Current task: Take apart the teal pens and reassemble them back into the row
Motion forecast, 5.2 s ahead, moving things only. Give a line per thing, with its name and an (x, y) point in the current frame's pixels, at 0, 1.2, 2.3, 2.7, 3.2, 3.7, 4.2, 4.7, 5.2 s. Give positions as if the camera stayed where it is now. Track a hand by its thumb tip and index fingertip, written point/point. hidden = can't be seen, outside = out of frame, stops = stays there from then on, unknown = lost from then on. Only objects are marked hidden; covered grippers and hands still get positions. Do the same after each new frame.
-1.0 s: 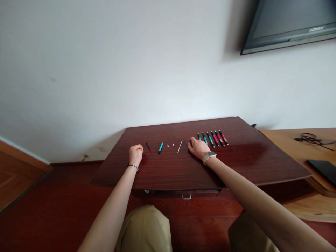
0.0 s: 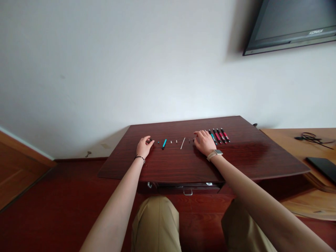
black pen grip section: (152, 143) (187, 127) (188, 129) (187, 128) (187, 128) (187, 129) (187, 129) stops
silver pen tip cone: (193, 141) (193, 125) (192, 129) (192, 128) (191, 128) (191, 128) (192, 129) stops
left hand: (153, 142)/(150, 137) (186, 129)/(187, 127) (187, 131)/(188, 130) (186, 130)/(186, 129) (186, 130)/(186, 129) (186, 130)/(186, 129) (187, 131)/(187, 130) stops
right hand: (196, 138)/(195, 135) (194, 124)/(194, 124) (194, 127)/(191, 128) (191, 132)/(192, 123) (189, 134)/(190, 128) (189, 133)/(190, 133) (191, 132)/(191, 129) (190, 132)/(191, 130) (192, 131)/(191, 133)

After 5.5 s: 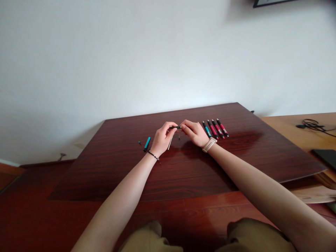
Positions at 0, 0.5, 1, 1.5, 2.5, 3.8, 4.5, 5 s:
black pen grip section: (177, 127) (178, 126) (178, 127) (185, 129) (182, 133) stops
silver pen tip cone: (181, 127) hidden hidden hidden (176, 135) (179, 131) stops
white ink refill: (171, 141) (171, 141) (171, 141) (171, 141) (171, 141) (173, 137) (174, 136) (175, 132)
small pen spring: (179, 138) (179, 138) (179, 138) (179, 138) (179, 138) (179, 138) (179, 132) (179, 127)
left hand: (176, 129)/(177, 127) (175, 128)/(177, 127) (178, 131)/(178, 131) (172, 130)/(174, 130) (172, 134)/(171, 136) (171, 138)/(170, 142) (170, 138)/(170, 140) (174, 135)/(174, 137)
right hand: (182, 126)/(183, 132) (183, 124)/(188, 133) (179, 128)/(179, 127) (185, 127)/(185, 126) (184, 133)/(181, 130) (186, 131)/(185, 131) (181, 136)/(179, 136) (181, 124)/(182, 125)

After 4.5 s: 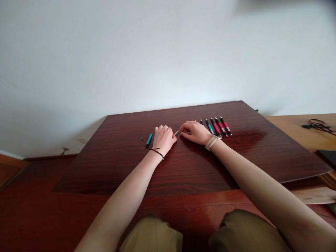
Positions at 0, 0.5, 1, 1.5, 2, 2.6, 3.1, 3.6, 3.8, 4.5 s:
black pen grip section: (185, 130) (185, 130) (185, 130) (185, 130) (185, 130) (188, 118) (188, 118) (186, 120) (183, 123) (181, 124)
silver pen tip cone: (181, 129) (181, 130) (181, 130) (181, 130) (181, 130) (190, 111) (191, 112) (188, 114) (184, 118) (182, 119)
white ink refill: (176, 133) (179, 128) (179, 128) (177, 128) (173, 122) (180, 131) (184, 135) (185, 134) (184, 134) hidden
small pen spring: (182, 128) (182, 124) (182, 124) (178, 121) (173, 117) (181, 123) (185, 126) hidden hidden hidden
left hand: (172, 135)/(172, 137) (176, 132)/(176, 134) (176, 132)/(176, 134) (178, 131)/(177, 133) (171, 124)/(171, 126) (177, 130)/(178, 131) (183, 134)/(183, 135) (182, 133)/(182, 134) (182, 132)/(181, 133) (181, 131)/(179, 128)
right hand: (183, 133)/(181, 133) (184, 121)/(185, 123) (183, 122)/(185, 124) (180, 128)/(181, 128) (186, 129)/(183, 128) (188, 116)/(187, 114) (190, 116)/(188, 115) (186, 120)/(183, 119) (184, 122)/(182, 122) (181, 128)/(181, 125)

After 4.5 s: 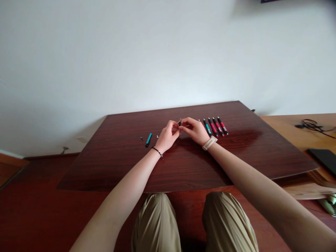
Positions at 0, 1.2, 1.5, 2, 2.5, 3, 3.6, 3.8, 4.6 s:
black pen grip section: (180, 124) (180, 127) (181, 131) (182, 132) (182, 133) stops
silver pen tip cone: (181, 120) (180, 122) (180, 128) (181, 128) stops
left hand: (179, 131)/(178, 128) (181, 135)/(179, 128) (172, 125)/(172, 120) (148, 117)/(150, 115) (149, 137)/(154, 133) (157, 147)/(161, 143) (158, 138)/(163, 134) (157, 139)/(165, 137) (163, 140)/(165, 142)
right hand: (180, 128)/(180, 125) (181, 132)/(182, 124) (182, 134)/(181, 130) (183, 134)/(181, 129) (182, 132)/(177, 129) (175, 148)/(171, 145) stops

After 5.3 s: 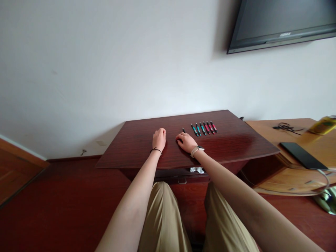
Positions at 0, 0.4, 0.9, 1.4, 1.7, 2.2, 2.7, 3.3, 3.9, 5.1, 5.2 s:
small white clicker plunger: hidden hidden hidden hidden hidden hidden (174, 135) hidden hidden (180, 135) (180, 134)
left hand: (164, 133)/(166, 134) (162, 133)/(165, 134) (163, 133)/(166, 134) (164, 133)/(166, 135) (165, 133)/(166, 135) (167, 134)/(168, 136) (173, 136)/(174, 136) (174, 136)/(174, 137) (176, 138)/(177, 138) (164, 135)/(165, 135) (164, 135)/(165, 135)
right hand: (178, 140)/(176, 140) (178, 141)/(176, 141) (178, 141)/(176, 140) (178, 141)/(176, 140) (178, 141)/(176, 140) (179, 140)/(176, 139) (179, 138)/(177, 134) (180, 139)/(178, 133) (177, 139)/(178, 132) (180, 137)/(181, 131) (180, 137)/(181, 131)

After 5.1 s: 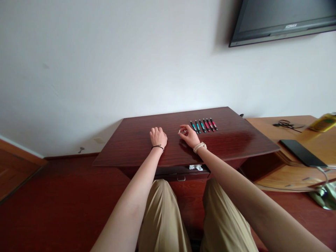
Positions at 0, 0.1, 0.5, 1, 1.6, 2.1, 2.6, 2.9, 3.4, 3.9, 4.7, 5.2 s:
teal pen barrel: hidden hidden (164, 131) (172, 133) (174, 134) (174, 134) (176, 133) (176, 132) (177, 132) (176, 134) (175, 134) (173, 131)
left hand: (163, 132)/(163, 132) (163, 132)/(164, 132) (164, 132)/(164, 133) (173, 134)/(173, 133) (176, 134)/(176, 134) (176, 135)/(177, 135) (176, 134)/(176, 133) (176, 134)/(176, 133) (176, 134)/(175, 133) (176, 135)/(176, 134) (177, 135)/(176, 135) (174, 132)/(174, 131)

